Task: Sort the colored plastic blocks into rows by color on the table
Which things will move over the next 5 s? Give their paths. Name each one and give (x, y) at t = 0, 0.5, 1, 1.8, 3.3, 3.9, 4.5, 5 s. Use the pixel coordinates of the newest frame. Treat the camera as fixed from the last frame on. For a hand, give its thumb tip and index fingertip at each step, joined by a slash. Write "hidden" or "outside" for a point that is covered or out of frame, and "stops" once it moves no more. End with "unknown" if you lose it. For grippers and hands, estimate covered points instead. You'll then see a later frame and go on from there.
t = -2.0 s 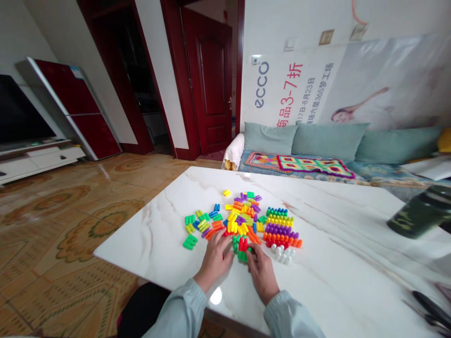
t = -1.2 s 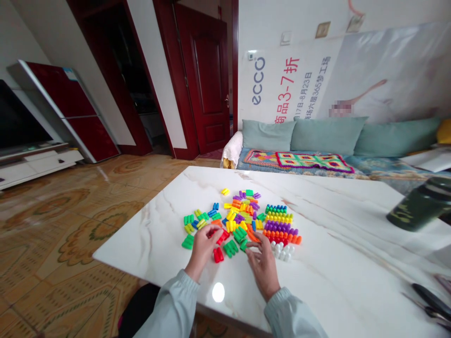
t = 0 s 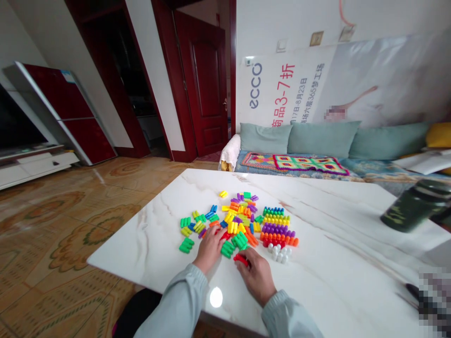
red plastic block: (240, 259) (241, 259) (262, 261) (298, 264) (293, 260) stops
red plastic block: (226, 236) (226, 234) (241, 243) (283, 273) (286, 274) (286, 265) (278, 263) (278, 262)
red plastic block: hidden hidden (234, 256) (270, 275) (266, 270) (263, 268) (265, 273) (267, 279)
left hand: (223, 238)/(229, 229) (225, 237)/(231, 229) (234, 238)/(236, 247) (281, 276)/(288, 272) (275, 271)/(280, 267) (277, 265)/(278, 263) (263, 253)/(271, 251) (264, 258)/(269, 247)
right hand: (240, 260)/(238, 261) (240, 262)/(237, 261) (245, 258)/(238, 256) (302, 268)/(299, 263) (288, 275)/(283, 270) (288, 268)/(286, 265) (281, 268)/(278, 263) (268, 285)/(257, 263)

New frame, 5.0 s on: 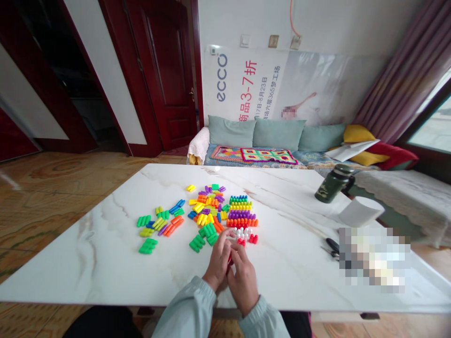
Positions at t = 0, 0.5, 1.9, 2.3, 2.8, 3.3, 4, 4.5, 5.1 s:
red plastic block: (230, 260) (263, 245) (248, 246) stops
left hand: (227, 241)/(233, 232) (222, 235)/(229, 233) (224, 239)/(230, 244) (230, 242)/(236, 247) (230, 242)/(236, 248) (230, 240)/(236, 247) (230, 240)/(236, 247) (229, 241)/(235, 247) (238, 250)/(234, 234)
right hand: (232, 265)/(222, 248) (260, 244)/(265, 247) (281, 243)/(286, 238) (251, 248)/(256, 247) (251, 247)/(253, 245) (255, 246)/(254, 244) (254, 247)/(254, 243) (273, 240)/(274, 237) (269, 236)/(272, 230)

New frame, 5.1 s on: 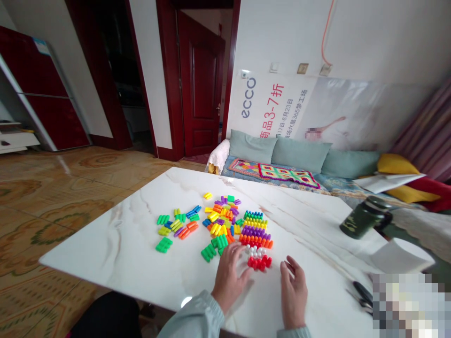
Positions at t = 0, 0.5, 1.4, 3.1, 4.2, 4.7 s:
pile of colored plastic blocks: (223, 222) (226, 220) (190, 218) (191, 224) (182, 224) (184, 224)
left hand: (250, 268)/(248, 250) (256, 252)/(255, 232) (197, 218)/(200, 210) (209, 205)/(212, 206) (160, 241)/(154, 227) (149, 218)/(149, 213)
right hand: (284, 260)/(287, 255) (256, 214)/(252, 211) (215, 201)/(207, 198) (258, 216)/(252, 219) (245, 219)/(243, 223) (233, 207)/(238, 204)

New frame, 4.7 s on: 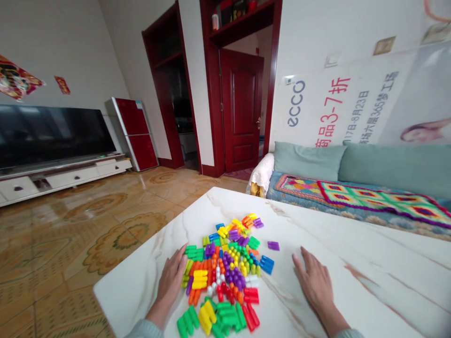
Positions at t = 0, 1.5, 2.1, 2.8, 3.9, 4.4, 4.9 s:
pile of colored plastic blocks: (224, 270) (229, 275) (253, 291) (265, 286) (267, 298) (263, 302) (268, 316)
left hand: (186, 257)/(187, 247) (210, 251)/(210, 245) (267, 284)/(266, 268) (283, 262)/(284, 247) (288, 281)/(295, 269) (228, 240)/(223, 230) (253, 271)/(251, 251)
right hand: (294, 258)/(300, 251) (237, 270)/(245, 250) (273, 289)/(280, 269) (322, 283)/(317, 277) (300, 285)/(300, 259) (325, 277)/(312, 275) (341, 285)/(323, 276)

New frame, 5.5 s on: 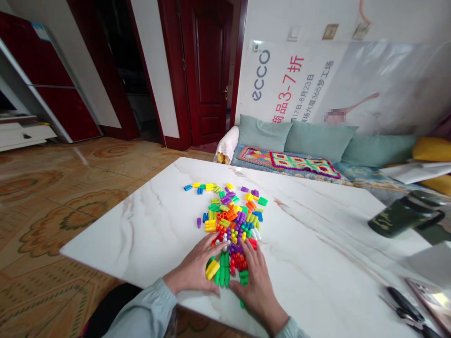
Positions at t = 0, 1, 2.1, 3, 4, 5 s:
pile of colored plastic blocks: (231, 230) (232, 218) (228, 221) (231, 215) (228, 219) (232, 245)
left hand: (220, 296)/(226, 243) (228, 241)/(226, 220) (228, 214)/(230, 200) (223, 185)/(229, 187) (230, 199)/(235, 193) (214, 244)/(215, 218)
right hand: (234, 277)/(242, 243) (246, 230)/(243, 215) (240, 208)/(239, 200) (249, 190)/(242, 187) (244, 196)/(239, 192) (271, 290)/(278, 252)

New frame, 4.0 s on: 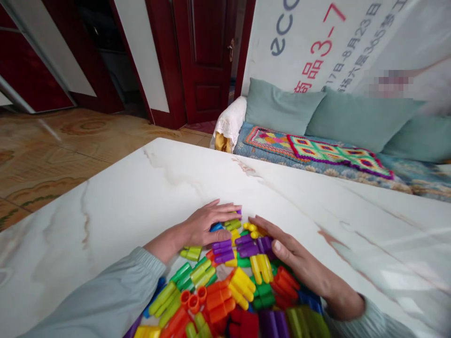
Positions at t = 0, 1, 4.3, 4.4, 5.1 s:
pile of colored plastic blocks: (229, 282) outside outside outside outside
left hand: (234, 237)/(246, 218) outside outside outside unknown

